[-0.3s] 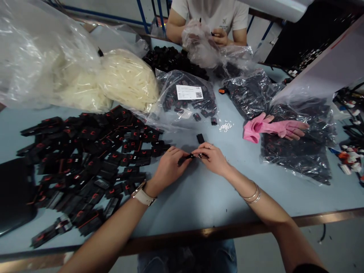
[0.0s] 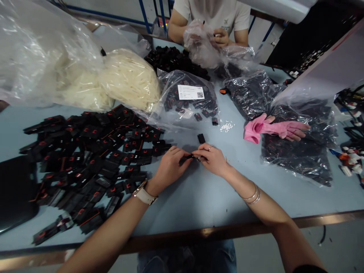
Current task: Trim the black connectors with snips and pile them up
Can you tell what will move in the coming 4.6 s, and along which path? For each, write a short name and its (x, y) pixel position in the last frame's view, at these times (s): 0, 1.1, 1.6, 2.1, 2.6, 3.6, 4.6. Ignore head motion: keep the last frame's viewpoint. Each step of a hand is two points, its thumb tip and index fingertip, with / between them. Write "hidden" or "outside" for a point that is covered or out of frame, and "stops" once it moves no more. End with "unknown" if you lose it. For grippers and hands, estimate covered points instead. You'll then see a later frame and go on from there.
metal thread snips: (201, 159) (198, 163) (212, 156) (208, 157) stops
right hand: (198, 156)/(190, 154) (197, 158)/(191, 157) (208, 149)/(201, 156) (201, 150)/(197, 156) stops

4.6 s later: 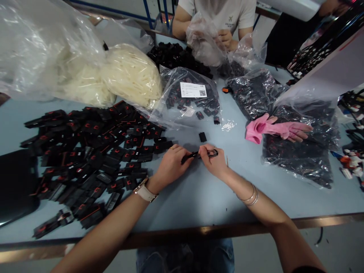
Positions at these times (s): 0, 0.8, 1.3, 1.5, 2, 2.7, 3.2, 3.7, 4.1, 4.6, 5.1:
metal thread snips: (209, 154) (209, 156) (223, 149) (218, 145) (205, 148) (232, 132) (232, 131) (232, 131) (231, 133) (231, 132) (227, 134)
small black connector: (202, 136) (202, 136) (202, 136) (202, 136) (203, 140) (195, 154) stops
left hand: (192, 157)/(191, 158) (192, 157)/(191, 158) (194, 160)/(191, 157) (195, 162)/(200, 155) (174, 145)/(176, 143) (193, 157)/(194, 155) stops
right hand: (200, 148)/(199, 155) (200, 149)/(198, 156) (220, 140)/(214, 149) (215, 140)/(207, 136) (207, 147)/(199, 142) (226, 131)/(222, 129) (230, 131)/(228, 130) (232, 133)/(230, 130) (230, 134)/(225, 131) stops

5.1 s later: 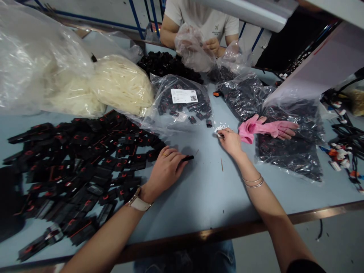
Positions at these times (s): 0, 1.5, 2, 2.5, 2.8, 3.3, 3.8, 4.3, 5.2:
metal thread snips: (220, 136) (204, 154) (200, 158) (197, 161) (200, 156) (199, 155) (198, 156) (194, 164) (194, 166)
right hand: (221, 136)/(217, 134) (194, 158)/(192, 159) (192, 161)/(189, 162) (193, 162)/(189, 161) (192, 158)/(188, 158) (189, 158)/(186, 157) (190, 159)/(188, 158) (195, 161)/(188, 159) (190, 160)/(186, 159)

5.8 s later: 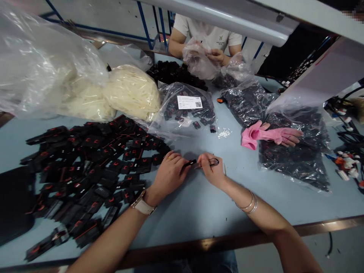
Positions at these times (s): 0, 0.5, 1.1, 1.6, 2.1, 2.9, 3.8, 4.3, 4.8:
metal thread snips: (208, 163) (207, 164) (206, 165) (205, 165) (209, 164) (206, 164) (214, 157) (216, 153) (215, 154)
small black connector: (191, 163) (191, 162) (190, 163) (190, 163) (191, 163) (190, 163) (191, 163) (177, 152) (162, 141)
left hand: (190, 165)/(189, 166) (189, 165)/(189, 166) (189, 165)/(189, 167) (189, 166)/(189, 167) (189, 165)/(188, 166) (189, 165)/(188, 167) (189, 166)/(188, 167) (190, 167)/(193, 161) (165, 152)/(168, 146)
right hand: (203, 154)/(198, 165) (201, 157)/(196, 164) (198, 157)/(196, 165) (197, 158)/(194, 166) (202, 157)/(197, 164) (199, 157)/(197, 166) (208, 149)/(204, 159) (216, 142)/(211, 152) (215, 143)/(210, 154)

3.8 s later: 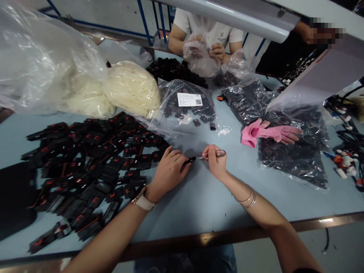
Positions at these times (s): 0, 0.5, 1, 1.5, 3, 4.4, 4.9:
metal thread snips: (213, 155) (216, 150) (215, 152) (215, 141) (210, 145) (226, 136) (223, 136)
small black connector: (191, 160) (177, 150) (162, 138) hidden hidden hidden hidden
left hand: (189, 163)/(188, 164) (190, 164)/(193, 159) (165, 149)/(168, 144) (180, 157)/(184, 150) (181, 157)/(182, 148) (191, 166)/(194, 160) (190, 165)/(193, 160)
right hand: (208, 146)/(203, 156) (216, 140)/(211, 149) (215, 140)/(210, 152) (213, 140)/(205, 134) (208, 146)/(198, 139) (224, 135)/(222, 135) (222, 136)/(217, 135)

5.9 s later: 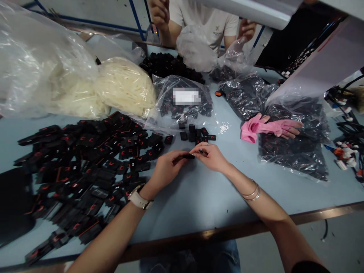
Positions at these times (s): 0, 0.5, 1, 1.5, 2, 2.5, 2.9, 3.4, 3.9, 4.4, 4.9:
metal thread snips: (202, 152) (201, 155) (199, 156) (199, 157) (195, 162) (210, 152) (207, 153) stops
right hand: (193, 153)/(189, 154) (193, 155)/(189, 157) (194, 158)/(189, 151) (194, 156)/(188, 151) (193, 157)/(186, 155) (210, 142)/(198, 145) (203, 145)/(197, 154) (201, 147)/(196, 155) (204, 146)/(198, 154) (202, 147)/(197, 155) (202, 148)/(197, 156)

